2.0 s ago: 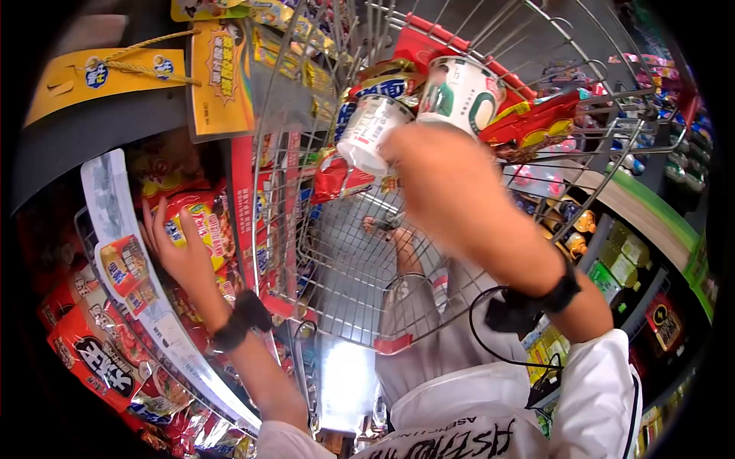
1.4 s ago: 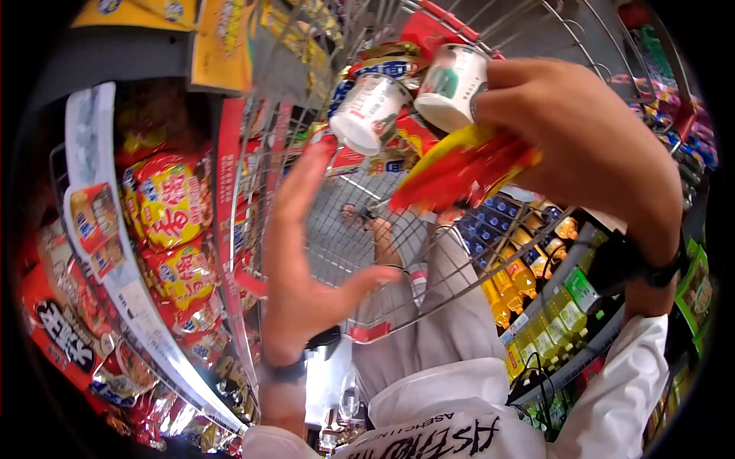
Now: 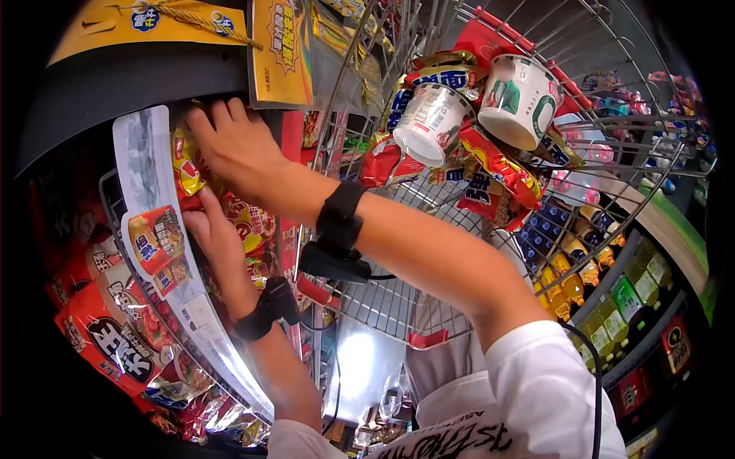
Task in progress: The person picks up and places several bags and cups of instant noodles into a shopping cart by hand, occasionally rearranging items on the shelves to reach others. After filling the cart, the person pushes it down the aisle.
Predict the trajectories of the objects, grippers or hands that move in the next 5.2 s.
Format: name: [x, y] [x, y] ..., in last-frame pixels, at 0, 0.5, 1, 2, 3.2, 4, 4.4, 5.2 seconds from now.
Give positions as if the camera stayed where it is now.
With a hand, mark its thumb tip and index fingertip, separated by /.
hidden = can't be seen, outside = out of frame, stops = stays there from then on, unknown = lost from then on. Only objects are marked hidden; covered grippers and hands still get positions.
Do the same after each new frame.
red and yellow noodle bag: [191, 161] [200, 151] [217, 137] [203, 151] [183, 183] hidden hidden hidden
red and yellow noodle bag: [502, 168] [502, 168] [502, 168] [502, 168] [270, 203] [214, 157] [220, 155] [249, 171]
left hand: [204, 190]/[187, 185] [213, 170]/[182, 174] [220, 201]/[190, 192] [229, 201]/[222, 186] [267, 274]/[235, 254] [230, 176]/[223, 168] [225, 176]/[232, 207] [299, 310]/[316, 316]
right hand: [208, 156]/[195, 119] [230, 153]/[220, 106] [229, 147]/[216, 109] [251, 191]/[236, 157] [281, 233]/[292, 162] [243, 175]/[215, 118] [247, 159]/[226, 122] [498, 118]/[533, 55]

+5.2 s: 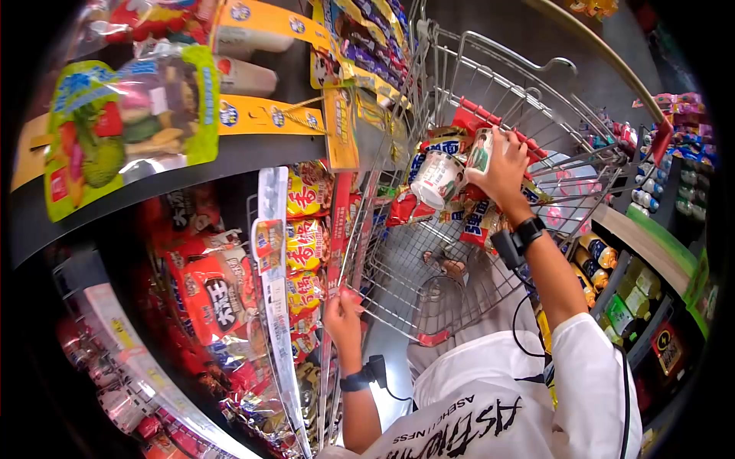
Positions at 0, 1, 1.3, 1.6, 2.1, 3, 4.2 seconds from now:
white and green noodle cup: [487, 156] outside [128, 413] [150, 399] [160, 402] [172, 422] [169, 427]
white and green noodle cup: [436, 180] [436, 180] [436, 180] [436, 180] [436, 180] [421, 179] outside
left hand: [345, 294]/[355, 301] outside outside [192, 443]/[177, 448] [192, 453]/outside [177, 445]/[167, 441] [188, 450]/[173, 455]

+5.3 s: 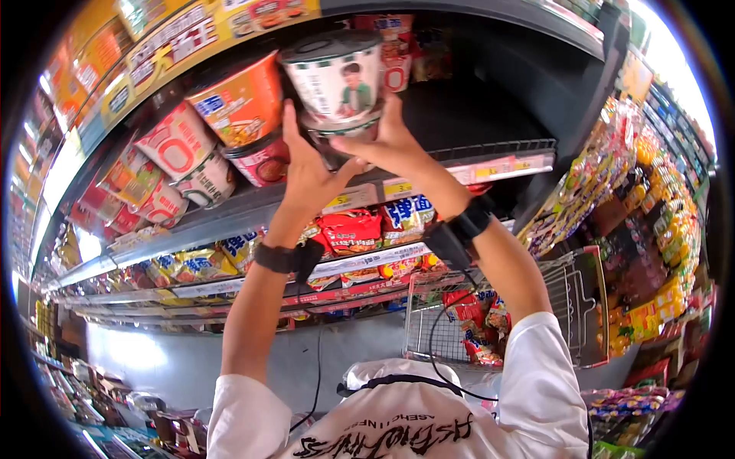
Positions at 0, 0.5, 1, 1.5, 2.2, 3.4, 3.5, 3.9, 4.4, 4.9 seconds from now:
red and gold noodle bag with blue lettering: hidden hidden [485, 349] [485, 343] [583, 204] [437, 63] [429, 64] [436, 60] [445, 61] [431, 59]
left hand: [357, 157]/[294, 105] [361, 152]/[300, 107] [306, 134]/[280, 102] [372, 304]/[368, 271] [482, 268]/[485, 221] [455, 142]/[442, 118] [454, 139]/[447, 123] stops
right hand: [337, 142]/[381, 88] [463, 285]/[459, 273] [496, 349]/[508, 345] [479, 356]/[495, 349] [570, 246]/[580, 207] [439, 67]/[443, 58] [433, 70]/[437, 63] [432, 76]/[432, 38] [442, 52]/[442, 41] [439, 50]/[441, 38]

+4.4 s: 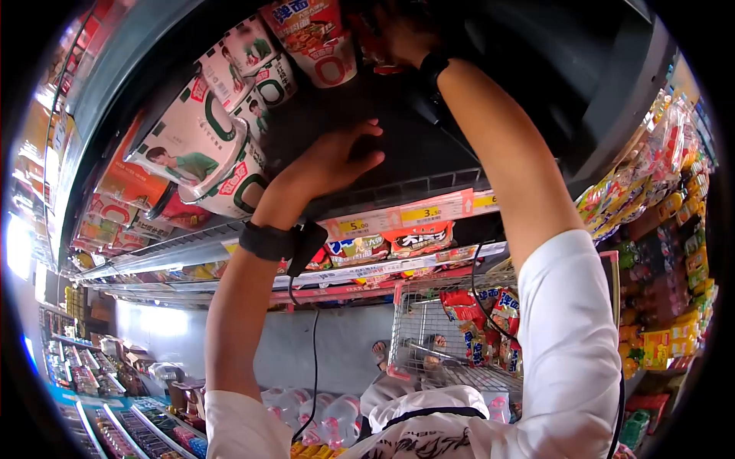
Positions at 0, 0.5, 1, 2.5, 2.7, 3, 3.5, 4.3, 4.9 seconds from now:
red and gold noodle bag with blue lettering: [379, 37] [383, 32] [382, 25] hidden hidden hidden [389, 17] [389, 17] hidden
red and gold noodle bag with blue lettering: [462, 305] [462, 305] [462, 305] [464, 301] [458, 301] [458, 308] [497, 318] [374, 142] [346, 64]
red and gold noodle bag with blue lettering: hidden hidden hidden hidden hidden hidden [489, 357] [446, 56] [477, 36]
right hand: [373, 24]/[376, 8] [397, 18]/[399, 1] [395, 36]/[393, 4] [474, 300]/[479, 289] [473, 301]/[473, 299] [465, 320]/[473, 312] [519, 367]/[521, 311] [472, 123]/[482, 77] [475, 83]/[500, 60]

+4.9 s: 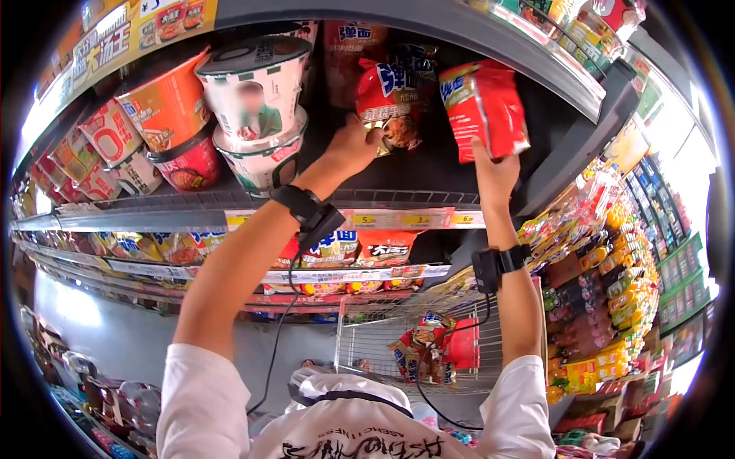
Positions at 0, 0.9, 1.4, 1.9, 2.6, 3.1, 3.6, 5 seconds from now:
red and gold noodle bag with blue lettering: [393, 98] [410, 85] [397, 84] hidden hidden hidden hidden hidden
red and gold noodle bag with blue lettering: [482, 109] [443, 137] [452, 118] [410, 99] [411, 103] [406, 98] hidden [406, 96]
red and gold noodle bag with blue lettering: hidden hidden hidden hidden hidden hidden [445, 353] [477, 148]
left hand: [383, 131]/[362, 127] [379, 101]/[372, 95] [372, 107]/[368, 101] [386, 86]/[370, 79] [399, 112]/[385, 107] [383, 111]/[376, 104] [364, 114]/[377, 103] [386, 71]/[370, 62]
right hand: [476, 139]/[494, 129] [464, 130]/[478, 144] [463, 127]/[492, 88] [422, 105]/[438, 77] [462, 288]/[466, 284] [450, 356]/[472, 347] [452, 353]/[459, 350] [491, 120]/[483, 93]

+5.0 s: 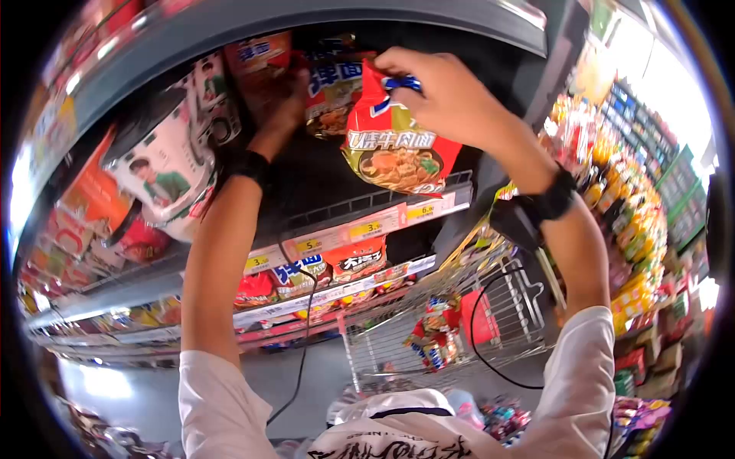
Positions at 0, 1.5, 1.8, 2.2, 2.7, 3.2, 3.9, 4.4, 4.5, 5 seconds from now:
red and gold noodle bag with blue lettering: [399, 132] hidden hidden [332, 86] [332, 86] [332, 86] [332, 86] [332, 86] [332, 86] hidden
pair of red and gold noodle bags: [440, 316] [440, 316] [440, 316] [446, 318] [442, 317] [445, 318] [470, 269] [335, 127] [329, 118] [323, 104]

